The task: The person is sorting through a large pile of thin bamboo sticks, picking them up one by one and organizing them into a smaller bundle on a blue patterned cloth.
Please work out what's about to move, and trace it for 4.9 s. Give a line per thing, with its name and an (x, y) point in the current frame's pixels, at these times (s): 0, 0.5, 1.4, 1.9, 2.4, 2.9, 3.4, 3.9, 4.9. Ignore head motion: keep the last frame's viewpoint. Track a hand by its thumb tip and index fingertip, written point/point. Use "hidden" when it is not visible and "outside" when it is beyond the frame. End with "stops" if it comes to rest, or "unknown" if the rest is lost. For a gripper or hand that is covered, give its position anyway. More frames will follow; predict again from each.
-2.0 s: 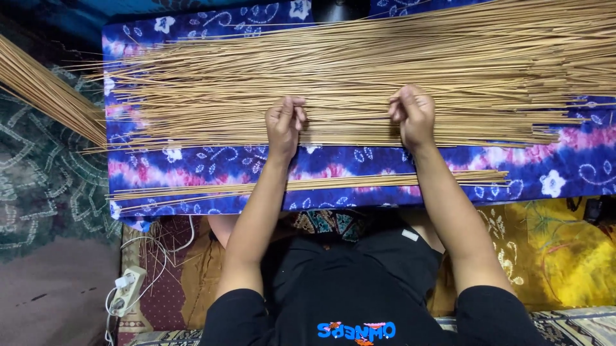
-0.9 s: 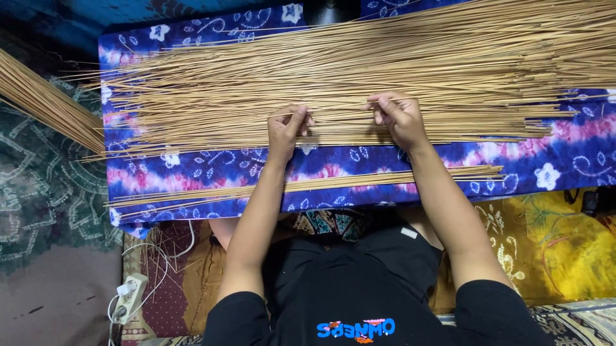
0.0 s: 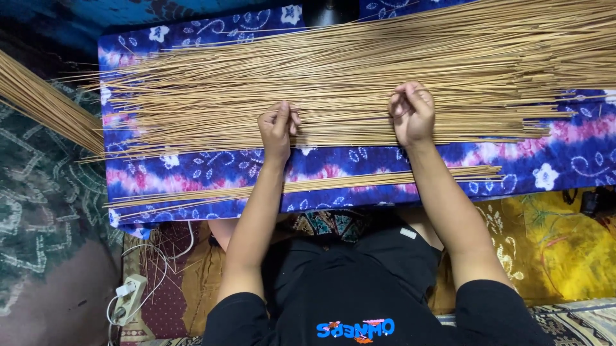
left hand: (285, 102)/(299, 108) (280, 102)/(294, 108) (300, 110)/(306, 110) (290, 104)/(298, 105) (286, 103)/(294, 103) (287, 103)/(295, 103) (284, 103)/(293, 103) (284, 105)/(294, 104) (280, 106)/(294, 105)
right hand: (410, 85)/(399, 88) (404, 90)/(389, 91) (395, 91)/(379, 96) (385, 97)/(368, 98) (396, 92)/(383, 93) (394, 84)/(387, 92) (401, 80)/(393, 88) (399, 85)/(388, 86) (405, 84)/(395, 86)

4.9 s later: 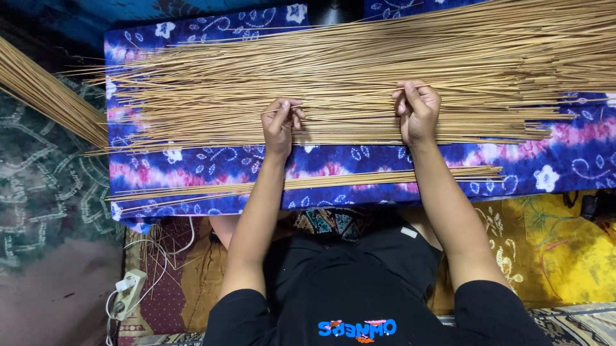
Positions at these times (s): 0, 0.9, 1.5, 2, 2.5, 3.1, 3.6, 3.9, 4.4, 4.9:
left hand: (286, 102)/(299, 102) (306, 106)/(315, 105) (292, 101)/(301, 99) (296, 101)/(306, 100) (296, 101)/(305, 100) (294, 101)/(303, 100) (283, 97)/(293, 97) (283, 97)/(292, 98) (298, 101)/(306, 103) (294, 99)/(302, 105)
right hand: (411, 82)/(401, 84) (387, 93)/(377, 93) (401, 87)/(383, 87) (404, 88)/(383, 89) (401, 86)/(382, 84) (400, 86)/(385, 87) (423, 77)/(404, 78) (412, 80)/(395, 81) (409, 81)/(391, 83) (398, 86)/(382, 87)

